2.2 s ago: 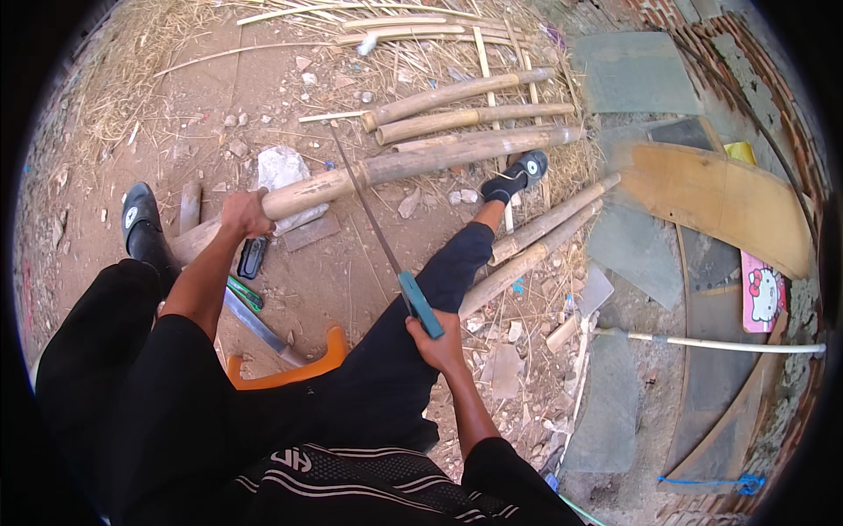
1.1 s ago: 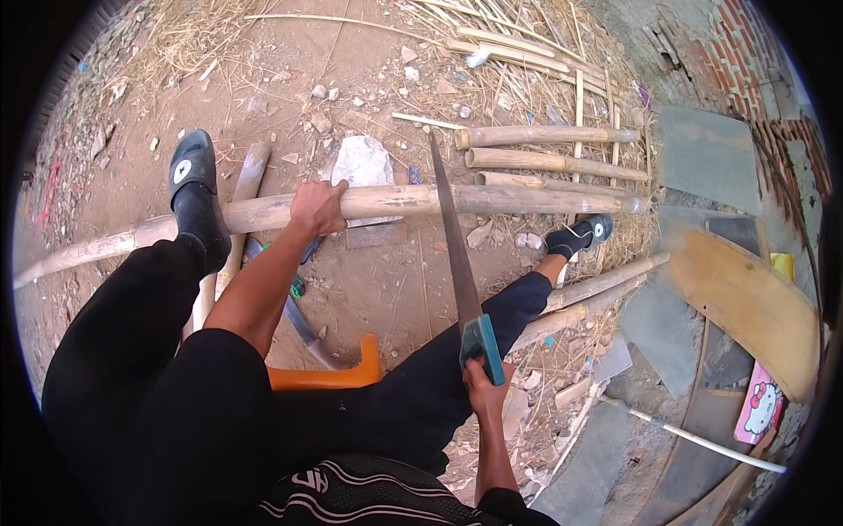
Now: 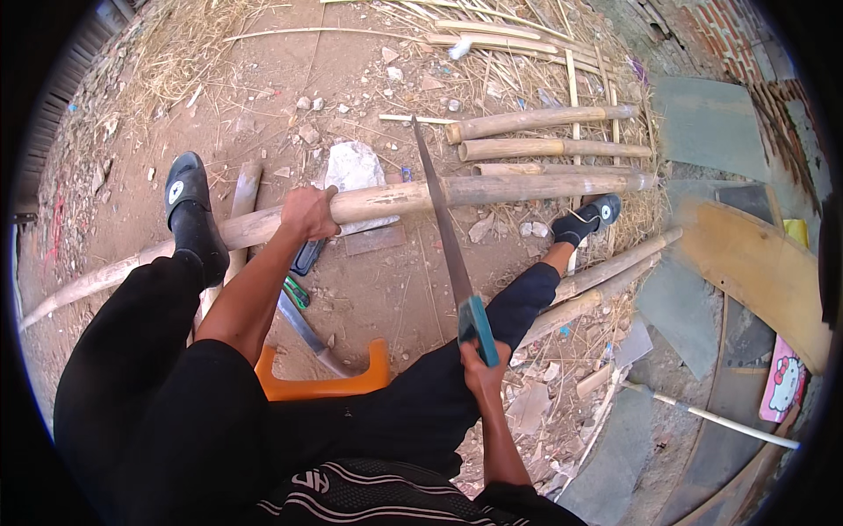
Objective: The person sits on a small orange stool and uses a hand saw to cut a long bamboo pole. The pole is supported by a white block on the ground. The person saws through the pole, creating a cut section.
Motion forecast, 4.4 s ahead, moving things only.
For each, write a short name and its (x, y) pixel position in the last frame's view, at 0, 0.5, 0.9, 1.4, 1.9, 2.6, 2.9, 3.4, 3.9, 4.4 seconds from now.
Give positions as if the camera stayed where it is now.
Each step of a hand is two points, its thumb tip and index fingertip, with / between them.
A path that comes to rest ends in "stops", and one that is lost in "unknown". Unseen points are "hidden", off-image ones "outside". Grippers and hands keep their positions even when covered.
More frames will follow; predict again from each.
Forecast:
hand saw with teal handle: (452, 252) (433, 206) (435, 215) (464, 276) (472, 179) (519, 251) (535, 280) (529, 281) (467, 264) (461, 245)
long bamboo pole: (357, 205) (358, 206) (358, 202) (380, 214) (391, 198) (407, 203) (417, 198) (404, 204) (372, 207) (369, 215)
left hand: (331, 229)/(327, 202) (324, 231)/(321, 203) (328, 228)/(324, 199) (349, 236)/(347, 209) (361, 223)/(357, 196) (381, 230)/(372, 200) (388, 224)/(377, 190) (375, 233)/(370, 200) (334, 226)/(338, 198) (335, 238)/(337, 208)
right hand: (456, 336)/(462, 350) (435, 287)/(442, 300) (442, 295)/(450, 310) (464, 359)/(468, 368) (470, 298)/(476, 310) (537, 306)/(538, 317) (555, 360)/(553, 372) (560, 337)/(546, 363) (486, 314)/(481, 336) (491, 312)/(477, 341)

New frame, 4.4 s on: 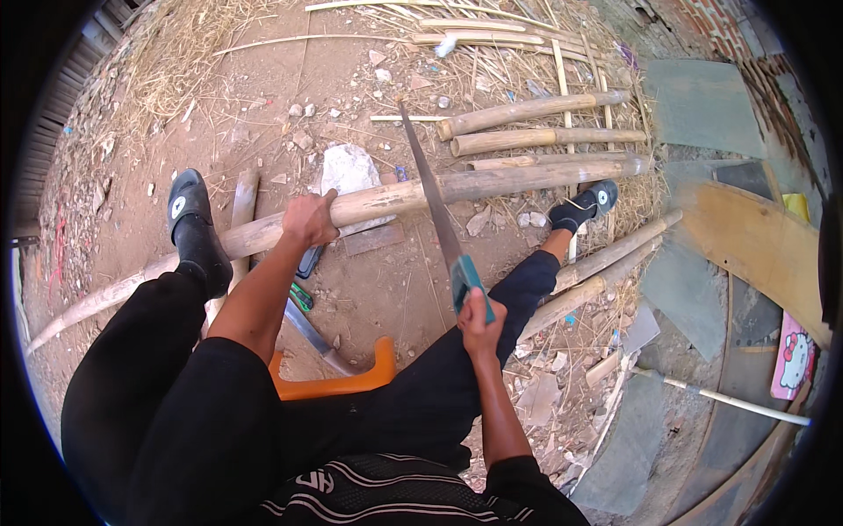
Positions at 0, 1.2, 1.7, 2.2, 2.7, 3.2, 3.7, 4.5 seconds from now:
hand saw with teal handle: (444, 226) (418, 241) (455, 294) (412, 214) (434, 290) (437, 222) (420, 209) (435, 235)
long bamboo pole: (358, 206) (328, 199) (342, 197) (336, 183) (330, 188) (352, 184) stops
left hand: (327, 230)/(328, 203) (304, 228)/(306, 199) (312, 224)/(314, 196) (307, 218)/(310, 193) (303, 218)/(306, 193) (322, 213)/(325, 188) (312, 212)/(313, 187) (316, 204)/(319, 179)
right hand: (477, 289)/(467, 319) (449, 311)/(444, 342) (501, 386)/(485, 417) (462, 332)/(451, 364) (475, 377)/(463, 406) (471, 284)/(459, 317) (449, 278)/(443, 310) (468, 299)/(454, 329)

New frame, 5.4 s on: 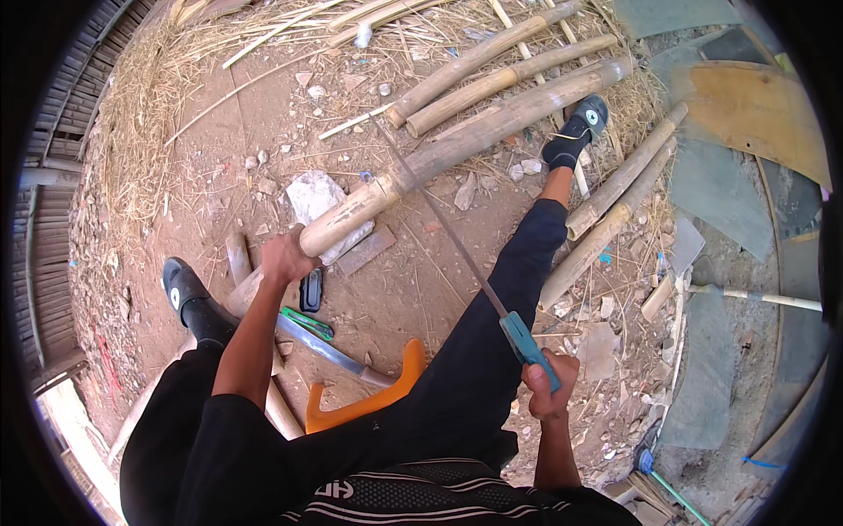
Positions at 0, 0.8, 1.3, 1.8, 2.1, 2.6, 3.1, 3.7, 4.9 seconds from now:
hand saw with teal handle: (476, 270) (331, 268) (296, 236) (288, 228) (380, 337) (409, 316) (364, 284) (356, 290) (473, 290)
long bamboo pole: (336, 224) (290, 251) (270, 254) (278, 262) (287, 253) (309, 243) (300, 256) (287, 254) (304, 228)
left hand: (316, 260)/(303, 237) (271, 283)/(263, 258) (254, 294)/(248, 267) (260, 298)/(254, 270) (270, 293)/(264, 265) (289, 282)/(278, 258) (283, 294)/(274, 269) (272, 288)/(264, 264) (285, 265)/(274, 242)
right hand: (526, 366)/(537, 380) (362, 329)/(380, 349) (336, 290)/(355, 314) (312, 275)/(333, 296) (444, 440)/(449, 445) (458, 409)/(468, 423) (407, 344)/(417, 362) (391, 349)/(401, 368) (480, 397)/(484, 403)

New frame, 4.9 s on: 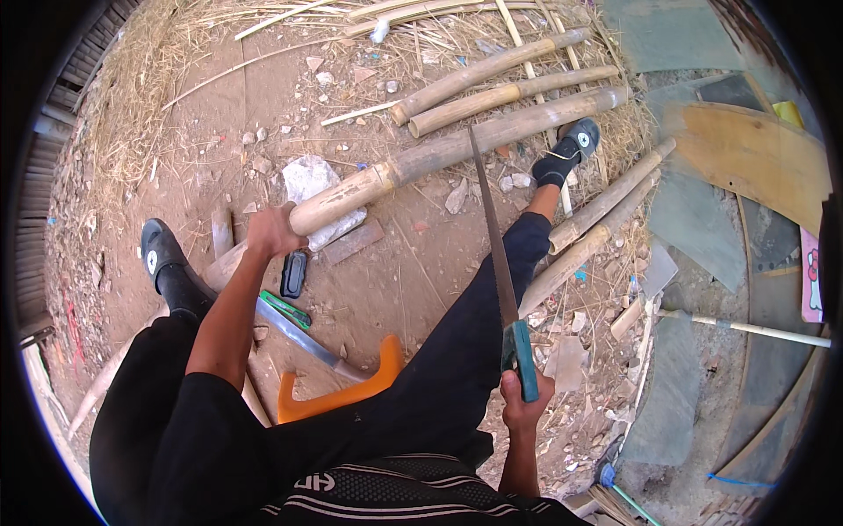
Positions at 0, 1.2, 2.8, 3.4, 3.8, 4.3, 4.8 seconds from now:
hand saw with teal handle: (503, 276) (377, 220) (489, 285) (438, 269) (461, 301) (380, 312) (369, 300)
long bamboo pole: (327, 206) (315, 207) (326, 216) (318, 202) (329, 218) (297, 223) (301, 229)
left hand: (302, 242)/(291, 217) (288, 246)/(280, 221) (303, 253)/(292, 227) (297, 234)/(291, 206) (298, 258)/(294, 225) (262, 267)/(257, 234) (258, 280)/(257, 249)
right hand: (508, 374)/(505, 384) (418, 299)/(429, 322) (509, 389)/(501, 398) (474, 370)/(477, 377) (508, 398)/(508, 409) (424, 420)/(436, 424) (405, 382)/(411, 387)

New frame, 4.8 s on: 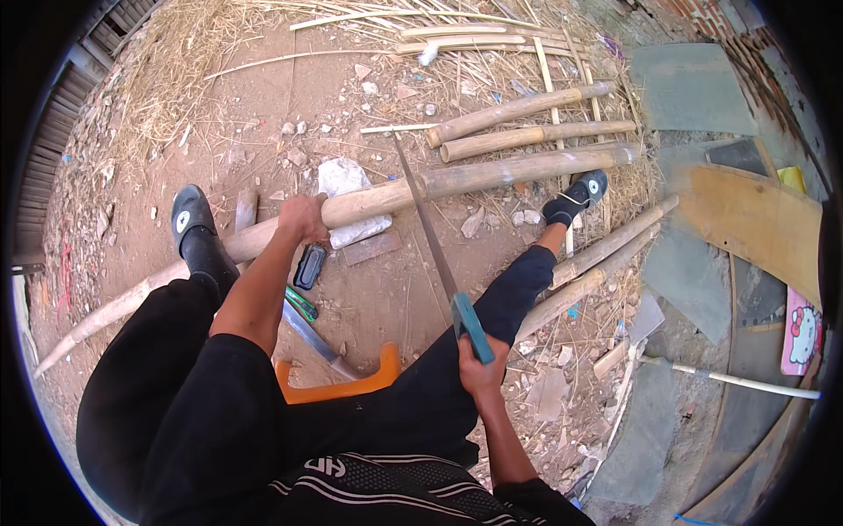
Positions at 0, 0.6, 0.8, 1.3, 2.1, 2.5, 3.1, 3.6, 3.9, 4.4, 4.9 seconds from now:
hand saw with teal handle: (440, 260) (418, 240) (416, 196) (411, 213) (425, 247) (418, 260) (472, 279) (461, 297) (466, 290) (480, 296) (453, 264)
long bamboo pole: (353, 206) (347, 209) (350, 199) (343, 199) (337, 198) (330, 211) (330, 211) (330, 211) (330, 211) (332, 227) (341, 208)
left hand: (316, 240)/(318, 213) (315, 236)/(316, 212) (319, 229)/(319, 205) (314, 230)/(314, 205) (313, 207)/(315, 177) (228, 99)/(286, 108) (174, 446)/(178, 430) (182, 487)/(178, 468) unknown
right hand: (460, 331)/(463, 337) (436, 307)/(435, 315) (435, 277)/(437, 289) (431, 289)/(433, 299) (467, 325)/(462, 336) (450, 355)/(450, 364) (514, 351)/(498, 364) (514, 383)/(490, 379) (510, 387)/(485, 376) (533, 367)/(515, 383) (501, 324)/(481, 343)

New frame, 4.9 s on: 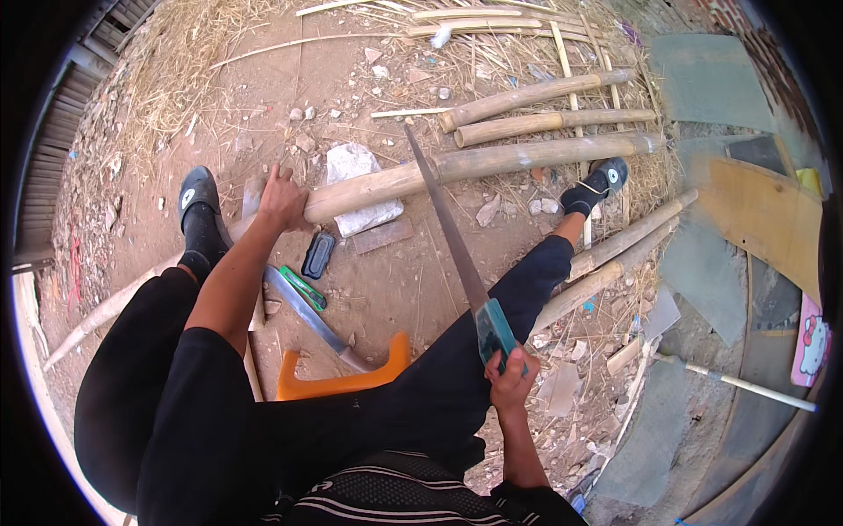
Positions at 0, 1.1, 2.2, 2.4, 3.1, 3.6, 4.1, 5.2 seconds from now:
hand saw with teal handle: (462, 262) (441, 215) (470, 164) (497, 219) (498, 263) (510, 299) (490, 262) (489, 191)
long bamboo pole: (348, 195) (340, 192) (359, 178) (358, 186) (355, 197) (350, 206) (362, 204) (357, 189)
left hand: (311, 229)/(298, 201) (299, 227)/(286, 196) (331, 221)/(315, 190) (329, 221)/(314, 188) (323, 253)/(302, 217) (324, 260)/(306, 211) (333, 248)/(326, 209) (325, 230)/(321, 192)
right hand: (514, 334)/(491, 352) (497, 288)/(477, 311) (511, 232)/(505, 253) (530, 279)/(519, 301) (543, 347)/(531, 366) (563, 402)/(542, 408) (527, 331)/(518, 352) (536, 270)/(522, 296)

